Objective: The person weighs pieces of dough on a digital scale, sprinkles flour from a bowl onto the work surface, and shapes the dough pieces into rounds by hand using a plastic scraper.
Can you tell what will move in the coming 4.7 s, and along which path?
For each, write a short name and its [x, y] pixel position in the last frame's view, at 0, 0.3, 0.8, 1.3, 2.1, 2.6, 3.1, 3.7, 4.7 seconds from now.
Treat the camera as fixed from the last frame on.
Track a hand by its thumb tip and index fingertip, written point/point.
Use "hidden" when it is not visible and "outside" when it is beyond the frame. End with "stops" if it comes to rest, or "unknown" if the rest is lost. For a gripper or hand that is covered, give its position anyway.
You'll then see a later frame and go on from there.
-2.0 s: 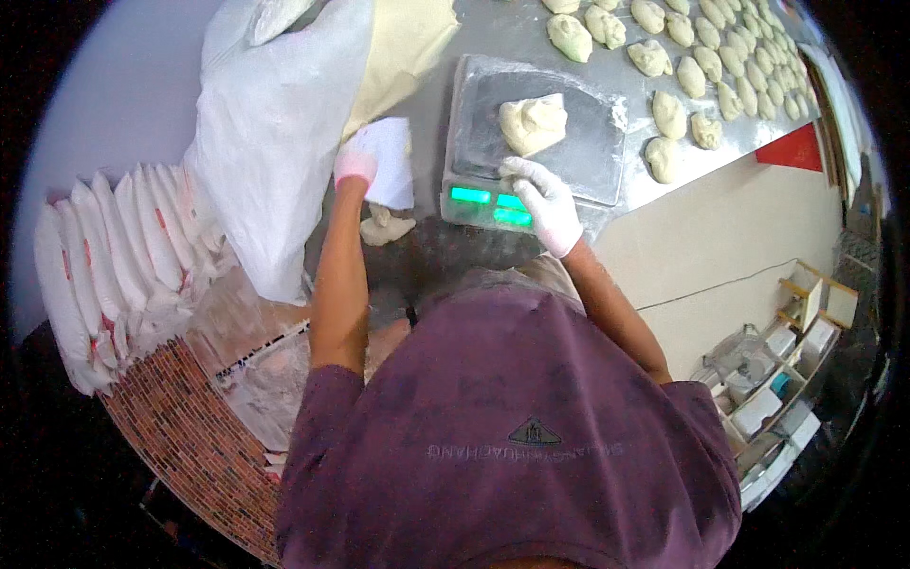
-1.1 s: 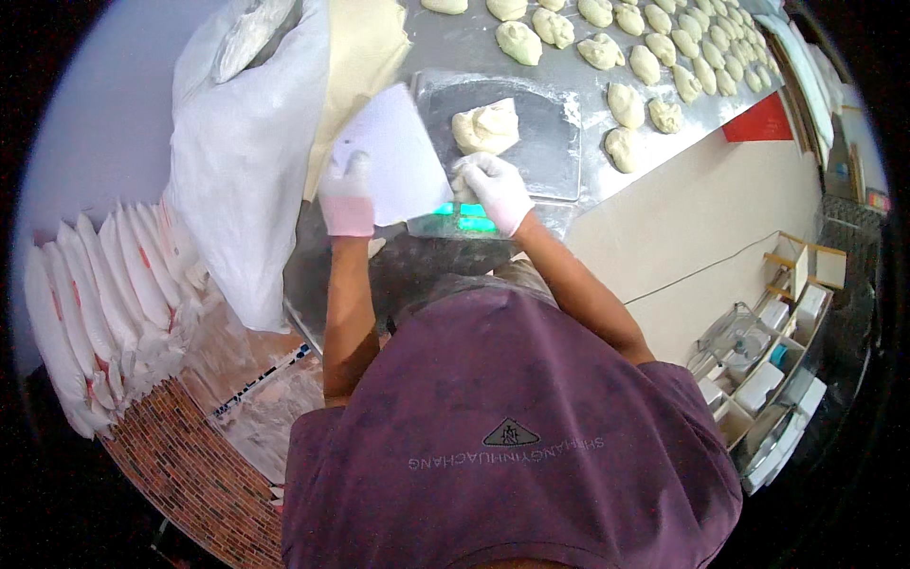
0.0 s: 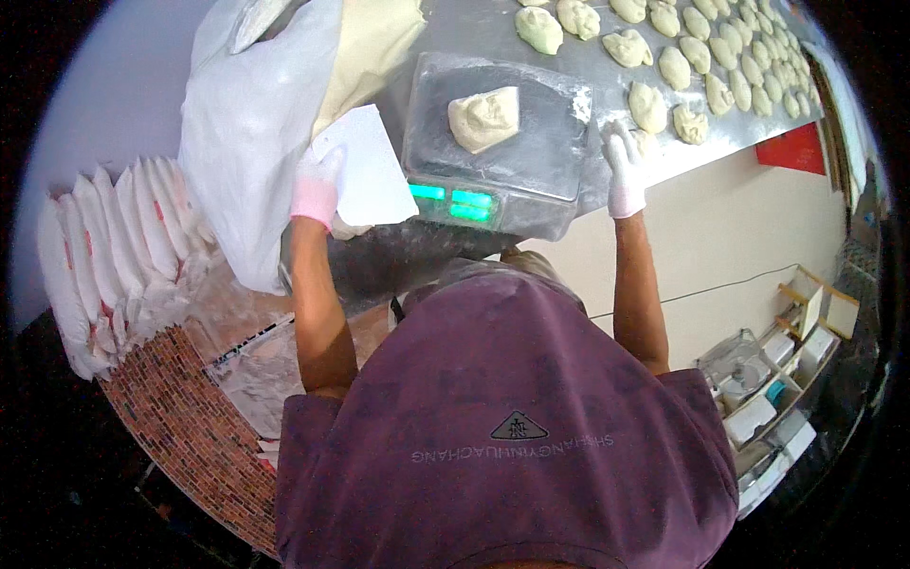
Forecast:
white plastic scraper: [364, 168] [462, 148] [405, 129] [316, 261] [370, 167] [423, 186] [328, 68] [309, 181] [408, 255]
folded lump of dough: [483, 119] [499, 125] [639, 100] [585, 77] stops
small dough scrap: [348, 229] [348, 229] [348, 229] [348, 229] [410, 101] [402, 77] [398, 76] [393, 74] [427, 87]
left hand: [317, 158]/[315, 144] [432, 128]/[440, 117] [352, 122]/[354, 113] [270, 276]/[271, 272] [331, 186]/[335, 189] [389, 217]/[393, 206] [302, 88]/[308, 86] [284, 214]/[285, 203] [371, 283]/[374, 273]
right hand: [594, 140]/[594, 126] [554, 146]/[569, 125] [629, 95]/[628, 78] [621, 137]/[618, 124] [400, 127]/[402, 103] [554, 103]/[555, 84] [569, 174]/[572, 155] [374, 113]/[369, 83] [319, 19]/[334, 19]

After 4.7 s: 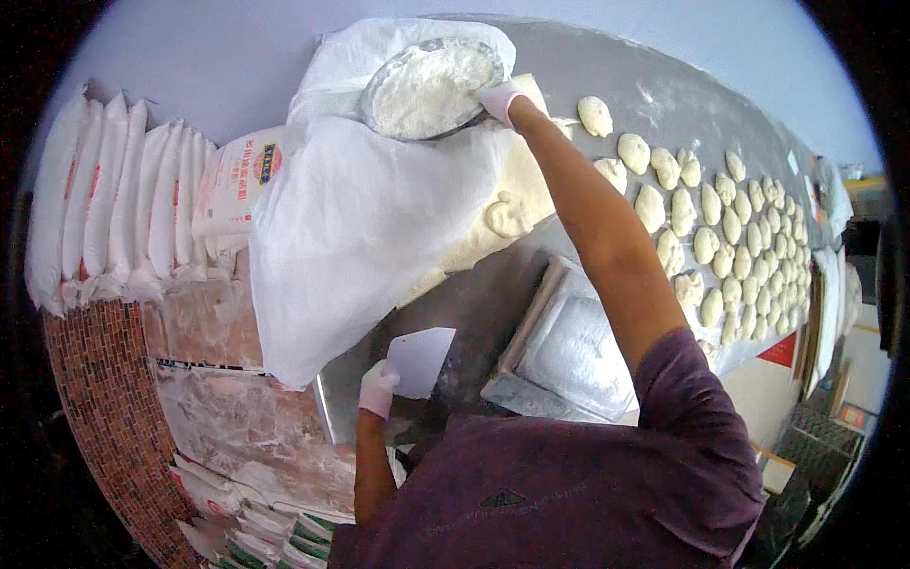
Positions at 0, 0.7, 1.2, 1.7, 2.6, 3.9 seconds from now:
white plastic scraper: [419, 361] [414, 360] [368, 292] [598, 368] [736, 367] [780, 263]
metal bowl of flour: [432, 88] [443, 91] [575, 212] [632, 410] [724, 433] [807, 229]
left hand: [376, 373]/[380, 364] [375, 373]/[377, 360] [350, 307]/[361, 284] [587, 358]/[591, 339] [738, 352]/[736, 350] [780, 260]/[775, 256]
right hand: [446, 95]/[455, 101] [466, 120]/[462, 121] [559, 240]/[560, 228] [597, 430]/[601, 422] [701, 445]/[703, 441] [791, 242]/[791, 241]

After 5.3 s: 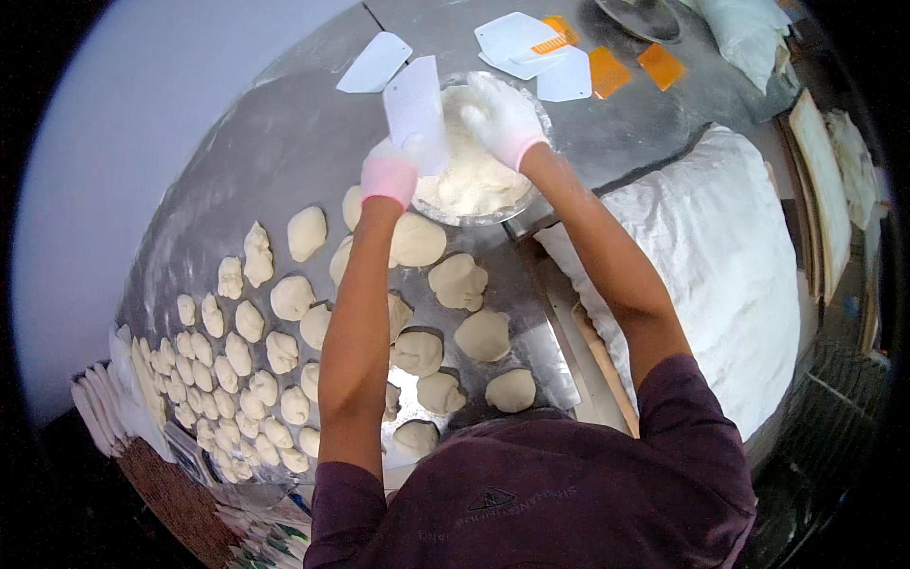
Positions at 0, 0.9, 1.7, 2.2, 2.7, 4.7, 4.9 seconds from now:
white plastic scraper: [415, 114] [331, 194] [393, 458] [334, 487] [342, 486] [333, 473] [333, 473]
round dough piece: [415, 438] [415, 438] [424, 414] [467, 407] [429, 393] [411, 424] [414, 423]
left hand: [397, 144]/[391, 146] [323, 229]/[314, 213] [387, 450]/[389, 443] [327, 476]/[332, 467] [338, 479]/[346, 476] [394, 424]/[386, 411] [397, 422]/[391, 411]
right hand: [448, 108]/[447, 89] [455, 156]/[458, 127] [424, 424]/[426, 395] [456, 409]/[432, 397] [424, 402]/[419, 381] [401, 429]/[386, 410] [403, 424]/[387, 409]

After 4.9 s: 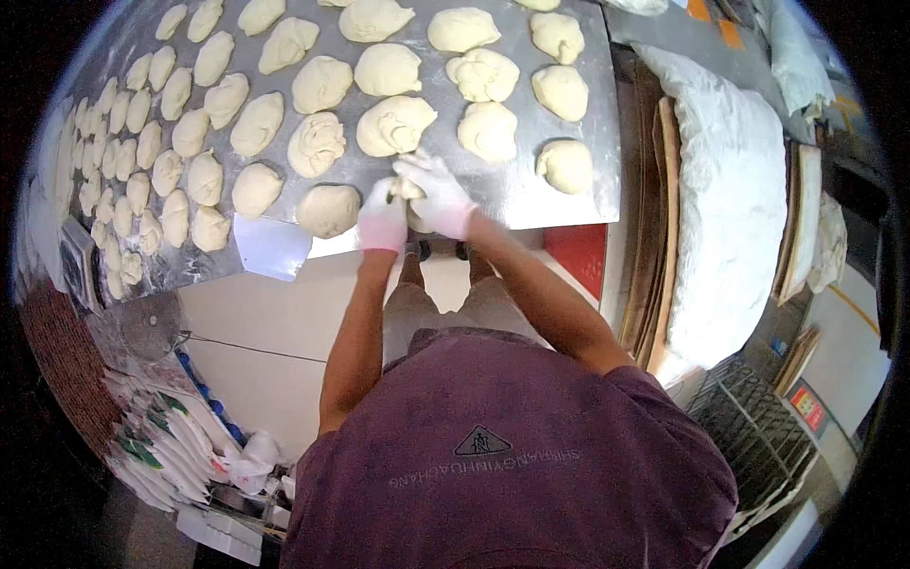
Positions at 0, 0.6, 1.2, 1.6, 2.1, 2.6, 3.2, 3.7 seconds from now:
round dough piece: [411, 199] [411, 187] [419, 190] [418, 184] [429, 194] [414, 184] [431, 183] [439, 192]
left hand: [384, 198]/[381, 181] [390, 200]/[389, 186] [393, 202]/[388, 185] [396, 197]/[390, 182] [403, 200]/[395, 181] [383, 192]/[382, 177] [407, 194]/[401, 176] [401, 196]/[405, 184]
right hand: [397, 195]/[386, 166] [402, 195]/[391, 165] [401, 198]/[387, 166] [411, 184]/[403, 157] [417, 193]/[402, 164] [404, 187]/[398, 161] [415, 191]/[405, 162] [432, 189]/[411, 165]

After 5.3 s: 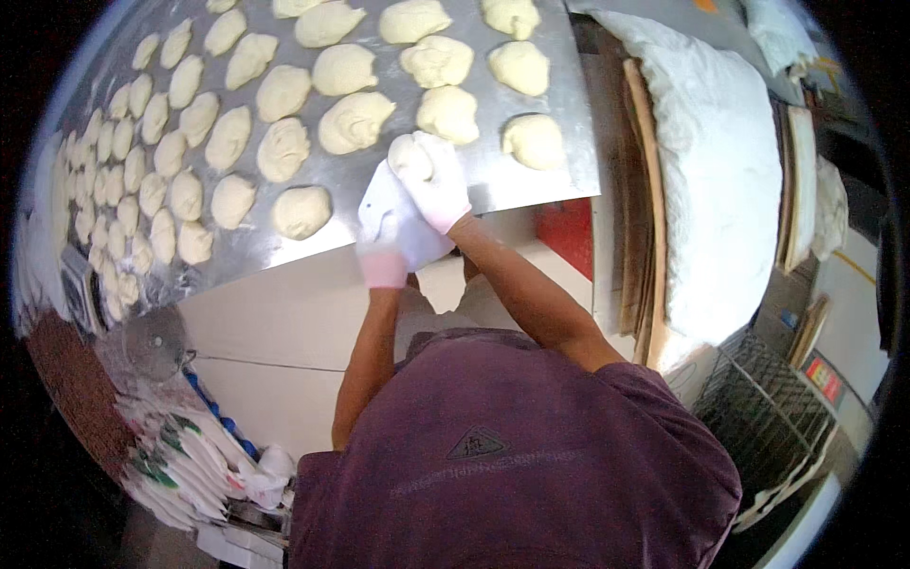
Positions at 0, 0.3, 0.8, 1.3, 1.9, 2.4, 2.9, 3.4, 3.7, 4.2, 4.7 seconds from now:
white plastic scraper: [401, 220] [404, 234] [397, 176] [292, 246] [268, 263] [279, 246] stops
round dough piece: [411, 159] [561, 172] [576, 107] stops
round dough piece: [448, 114] [448, 114] [448, 114] [499, 146] [460, 143] [467, 123] [427, 174] [425, 150] [424, 190] [418, 174] [446, 180]
left hand: [373, 222]/[365, 213] [357, 228]/[358, 220] [361, 172]/[353, 166] [260, 254]/[258, 240] [234, 274]/[244, 272] [247, 255]/[265, 264] [402, 165]/[377, 139] [403, 166]/[405, 138] [397, 199]/[383, 171] [386, 167]/[382, 156] [414, 191]/[416, 179]
right hand: [395, 169]/[406, 139] [562, 155]/[531, 142] [508, 104]/[513, 82] [496, 135]/[462, 117] [454, 148]/[443, 136] [443, 139]/[453, 112] [417, 179]/[416, 164] [410, 168]/[408, 129] [410, 199]/[402, 161] [400, 173]/[391, 139] [433, 178]/[411, 148]

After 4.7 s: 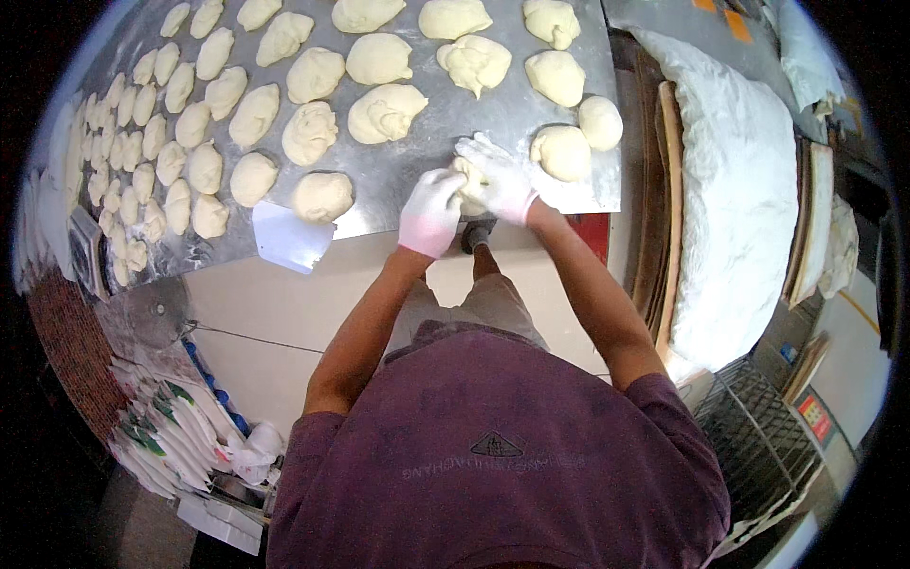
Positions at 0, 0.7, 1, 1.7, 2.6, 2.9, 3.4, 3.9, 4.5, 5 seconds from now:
white plastic scraper: [291, 238] [291, 238] [291, 238] [291, 238] [291, 238] [291, 238] [288, 285] [415, 200] [472, 186] [550, 188]
round dough piece: [468, 182] [472, 173] [469, 169] [469, 162] [476, 165] [492, 149] [462, 157] [481, 179] [599, 201] hidden
round dough piece: [562, 152] [562, 152] [562, 152] [562, 152] [562, 152] [562, 152] [562, 152] [562, 152] [562, 152] [582, 157]
left hand: [435, 191]/[438, 179] [444, 187]/[444, 172] [436, 170]/[428, 157] [430, 162]/[428, 147] [442, 154]/[443, 141] [337, 214]/[326, 210] [262, 281]/[265, 274] [387, 203]/[380, 194] [423, 169]/[420, 167] [522, 170]/[516, 168]
right hand: [454, 180]/[436, 147] [457, 181]/[449, 146] [452, 170]/[440, 133] [453, 163]/[444, 127] [464, 158]/[446, 131] [459, 160]/[447, 149] [474, 157]/[476, 127] [462, 176]/[479, 142] [593, 176]/[584, 166] [539, 163]/[568, 148]

